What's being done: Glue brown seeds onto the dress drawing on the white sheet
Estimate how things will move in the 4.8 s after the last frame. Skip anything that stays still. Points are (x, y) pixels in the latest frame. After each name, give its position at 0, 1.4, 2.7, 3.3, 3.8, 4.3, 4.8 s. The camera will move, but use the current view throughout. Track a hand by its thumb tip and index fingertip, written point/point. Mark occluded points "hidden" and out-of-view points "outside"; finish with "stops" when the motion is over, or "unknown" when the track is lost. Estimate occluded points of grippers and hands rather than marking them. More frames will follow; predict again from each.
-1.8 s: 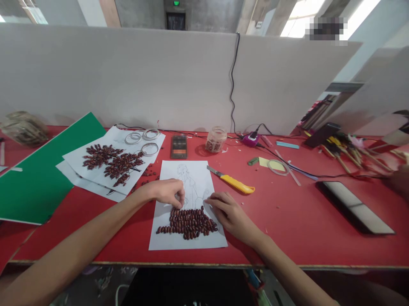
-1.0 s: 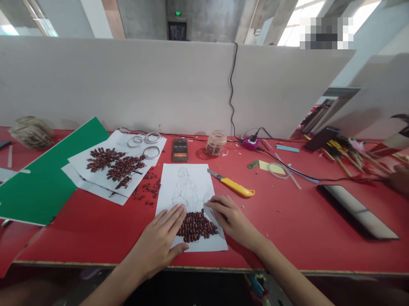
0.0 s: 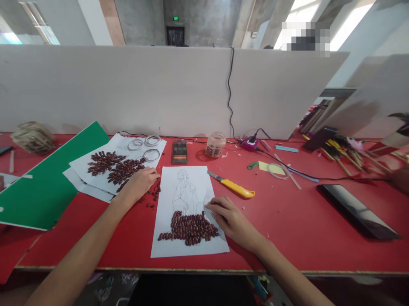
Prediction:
brown seed: hidden (185, 204) (187, 206) (184, 210) (182, 213) stops
left hand: (156, 179)/(160, 182) (185, 205)/(187, 206) (187, 205)/(189, 209) (184, 230)/(191, 212) (168, 212)/(176, 206) (143, 208)/(149, 210) (188, 208)/(187, 211)

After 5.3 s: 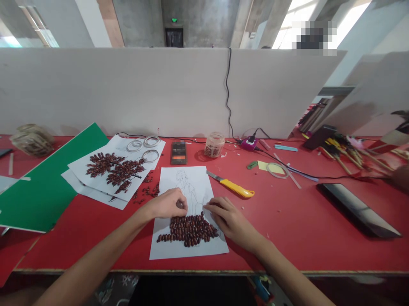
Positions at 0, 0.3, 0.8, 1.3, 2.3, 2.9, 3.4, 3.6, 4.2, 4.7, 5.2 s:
brown seed: hidden hidden hidden hidden hidden (188, 202) (186, 208) (187, 209) (188, 211) (190, 212) (189, 214)
left hand: (183, 213)/(185, 215) (182, 212)/(185, 216) (186, 207)/(188, 211) (178, 226)/(191, 215) (142, 179)/(145, 182) (183, 202)/(188, 202) (186, 204)/(187, 206) (184, 207)/(185, 211) (192, 205)/(193, 212) (189, 211)/(190, 216) (188, 213)/(189, 216)

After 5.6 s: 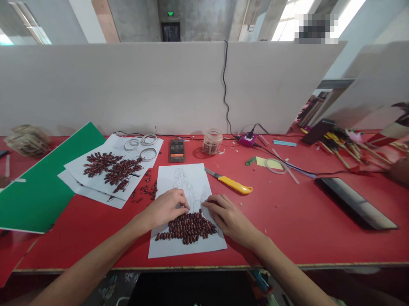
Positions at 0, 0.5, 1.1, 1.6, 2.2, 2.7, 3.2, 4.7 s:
left hand: (188, 208)/(189, 213) (183, 220)/(190, 210) (184, 225)/(189, 210) (193, 235)/(192, 206) (160, 191)/(165, 185) (147, 179)/(151, 181) (142, 180)/(144, 182) (187, 211)/(192, 210)

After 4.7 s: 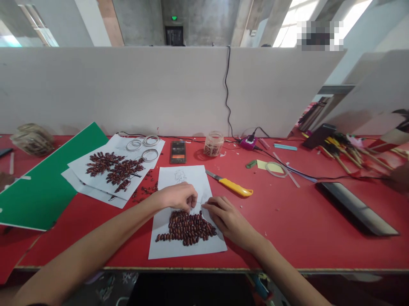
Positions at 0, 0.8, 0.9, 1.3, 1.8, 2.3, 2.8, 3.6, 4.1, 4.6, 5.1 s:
left hand: (187, 212)/(192, 211) (187, 230)/(195, 212) (186, 230)/(195, 214) (186, 233)/(195, 216) (150, 194)/(154, 198) (152, 192)/(158, 192) (190, 204)/(193, 203) (190, 209)/(195, 206) (189, 209)/(195, 208) (190, 210)/(195, 214) (186, 211)/(194, 210)

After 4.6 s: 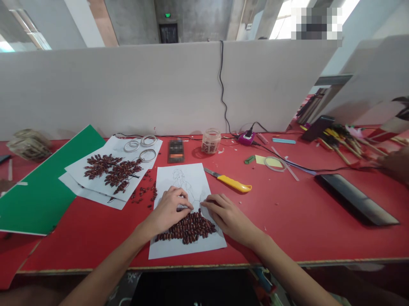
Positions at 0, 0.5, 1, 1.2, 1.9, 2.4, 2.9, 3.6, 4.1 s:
left hand: (189, 208)/(194, 212) (185, 209)/(193, 208) (182, 219)/(193, 212) (181, 220)/(196, 211) (157, 191)/(164, 190) (148, 195)/(153, 198) (189, 205)/(195, 204) (191, 209)/(197, 210) (190, 206)/(195, 211)

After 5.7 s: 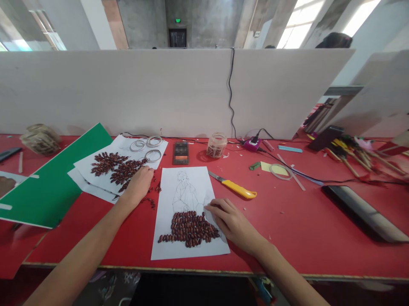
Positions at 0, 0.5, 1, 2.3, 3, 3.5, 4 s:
brown seed: hidden (184, 193) (199, 207) (204, 209) (201, 213) hidden hidden
left hand: (147, 175)/(153, 177) (182, 193)/(186, 195) (199, 208)/(201, 211) (203, 210)/(205, 213) (198, 212)/(202, 214) (199, 209)/(204, 211) (197, 233)/(201, 214)

